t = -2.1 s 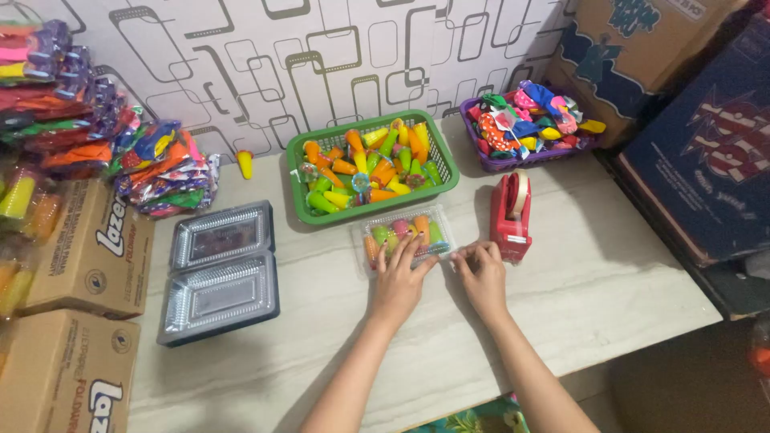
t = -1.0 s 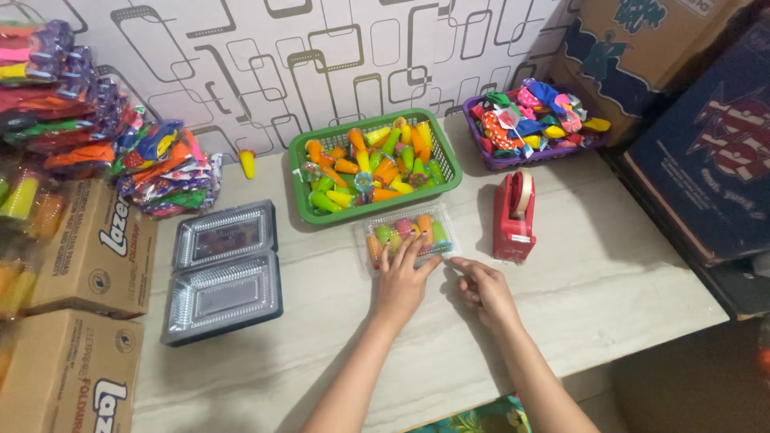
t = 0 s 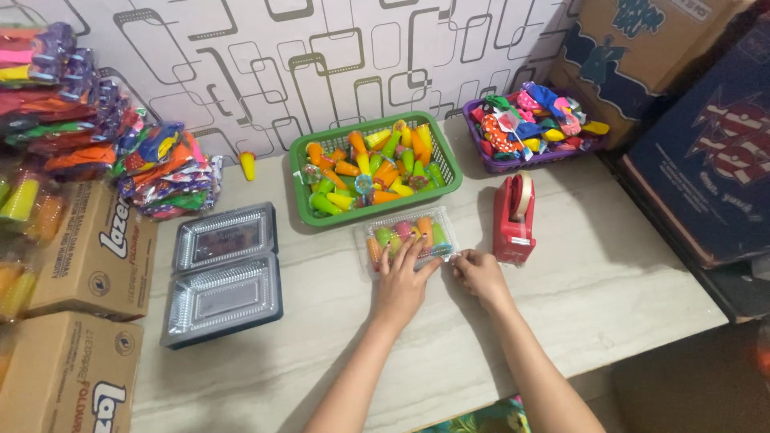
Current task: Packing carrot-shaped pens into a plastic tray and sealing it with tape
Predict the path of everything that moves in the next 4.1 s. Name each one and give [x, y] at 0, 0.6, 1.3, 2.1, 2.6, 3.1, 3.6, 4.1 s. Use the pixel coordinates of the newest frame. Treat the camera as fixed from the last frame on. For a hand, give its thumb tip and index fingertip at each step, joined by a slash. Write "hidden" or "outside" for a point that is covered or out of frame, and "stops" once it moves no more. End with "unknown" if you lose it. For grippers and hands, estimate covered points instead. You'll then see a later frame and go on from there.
right hand: [454, 260]/[452, 265] [533, 228]/[537, 225] [521, 231]/[521, 235] [521, 240]/[521, 244] [523, 246]/[524, 252] stops

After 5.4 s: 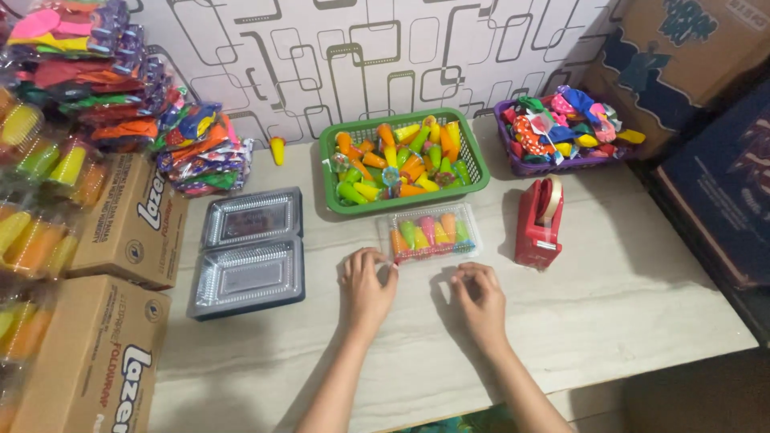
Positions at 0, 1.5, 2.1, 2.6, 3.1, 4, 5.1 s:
right hand: [453, 279]/[457, 278] [400, 273]/[401, 273] [400, 271]/[404, 274] [405, 275]/[411, 276] [412, 279]/[406, 280] [406, 281]/[402, 281] [397, 275]/[395, 283]

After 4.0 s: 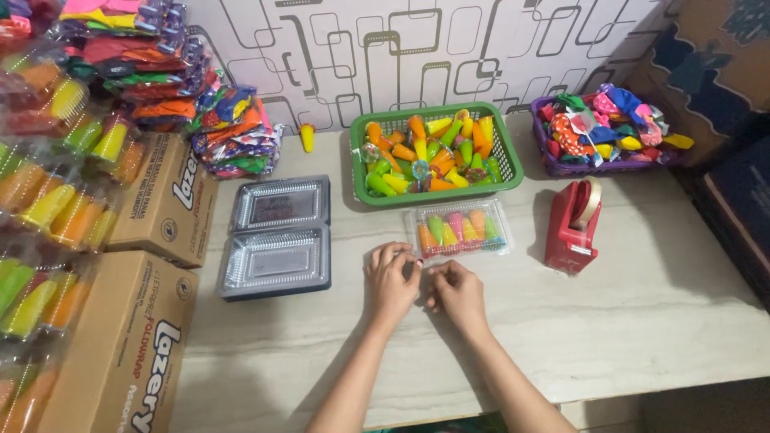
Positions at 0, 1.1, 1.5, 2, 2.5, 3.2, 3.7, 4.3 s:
right hand: [434, 277]/[429, 276] [426, 270]/[423, 277] [425, 266]/[423, 277] [438, 271]/[439, 279] [449, 275]/[439, 273] [452, 270]/[434, 266] [499, 262]/[493, 263] [490, 261]/[489, 269]

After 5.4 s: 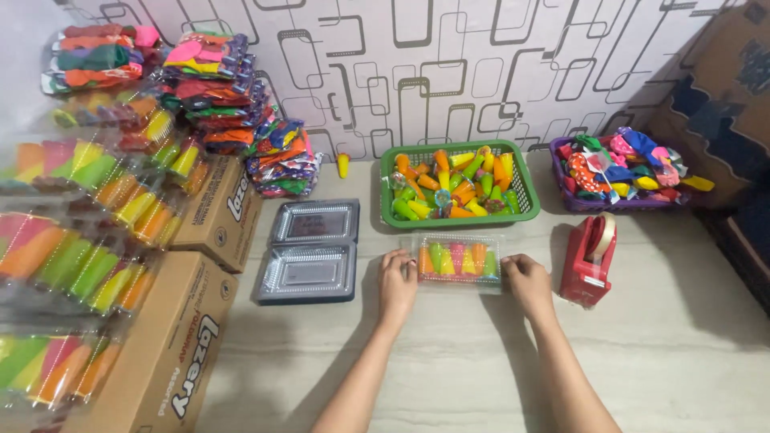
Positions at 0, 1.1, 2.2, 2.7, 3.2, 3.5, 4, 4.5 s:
clear plastic tray filled with carrot pens: [457, 260] [217, 319] outside outside outside outside outside outside
left hand: [412, 265]/[411, 264] [125, 365]/[138, 360] outside outside outside outside outside [13, 414]/[9, 404]
right hand: [505, 260]/[501, 264] [280, 303]/[282, 301] [49, 373]/[68, 372] [24, 371]/[36, 362] [68, 354]/[67, 347] [52, 360]/[54, 343] [78, 344]/[79, 328] [212, 298]/[208, 292]

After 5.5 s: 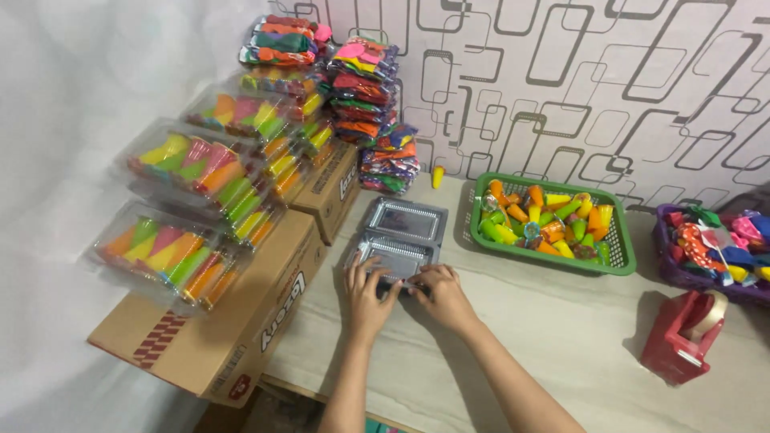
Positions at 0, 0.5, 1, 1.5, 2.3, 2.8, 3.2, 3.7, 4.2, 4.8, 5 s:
empty clear plastic clamshell tray: [398, 241] [398, 241] [398, 241] [398, 241] [398, 241] [398, 241] [397, 240] [399, 240] [401, 232] [414, 223] [419, 239]
left hand: [402, 281]/[390, 274] [401, 289]/[370, 262] [400, 287]/[362, 257] [399, 290]/[347, 249] [394, 287]/[343, 247] [385, 276]/[335, 249] [383, 276]/[354, 257] [382, 277]/[353, 254] [384, 276]/[354, 255] [378, 274]/[360, 258] [372, 271]/[378, 266]
right hand: [415, 293]/[411, 281] [413, 290]/[413, 284] [413, 285]/[416, 284] [414, 283]/[416, 284] [414, 282]/[416, 284] [414, 282]/[416, 282] [426, 284]/[420, 275] [428, 261]/[426, 256] [437, 239]/[435, 238] [463, 240]/[463, 237] [470, 272]/[468, 266]

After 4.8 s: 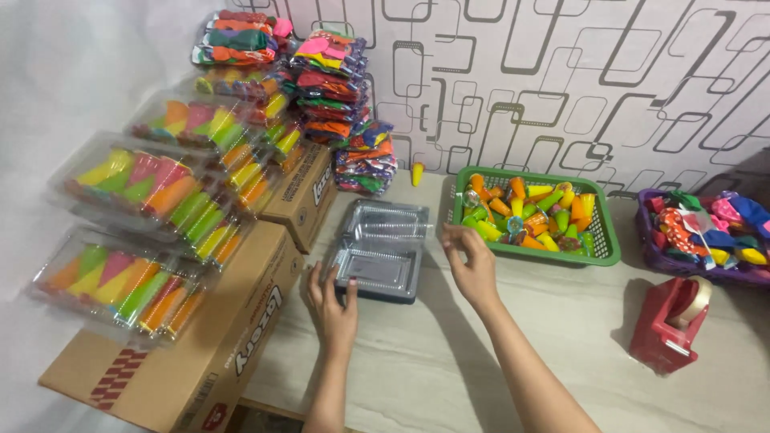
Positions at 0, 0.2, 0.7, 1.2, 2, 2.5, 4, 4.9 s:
empty clear plastic clamshell tray: [392, 225] [399, 242] [436, 283] [451, 308] [444, 284] [514, 272] [508, 295] [514, 292]
left hand: [357, 282]/[337, 267] [350, 280]/[356, 274] [401, 286]/[395, 263] [416, 306]/[409, 263] [406, 283]/[396, 260] [485, 271]/[466, 229] [478, 279]/[467, 240] [516, 219]/[515, 183]
right hand: [443, 242]/[443, 239] [452, 274]/[450, 269] [488, 333]/[490, 323] [508, 340]/[507, 343] [500, 325]/[492, 318] [550, 320]/[545, 311] [566, 317]/[560, 313] [564, 227]/[564, 222]

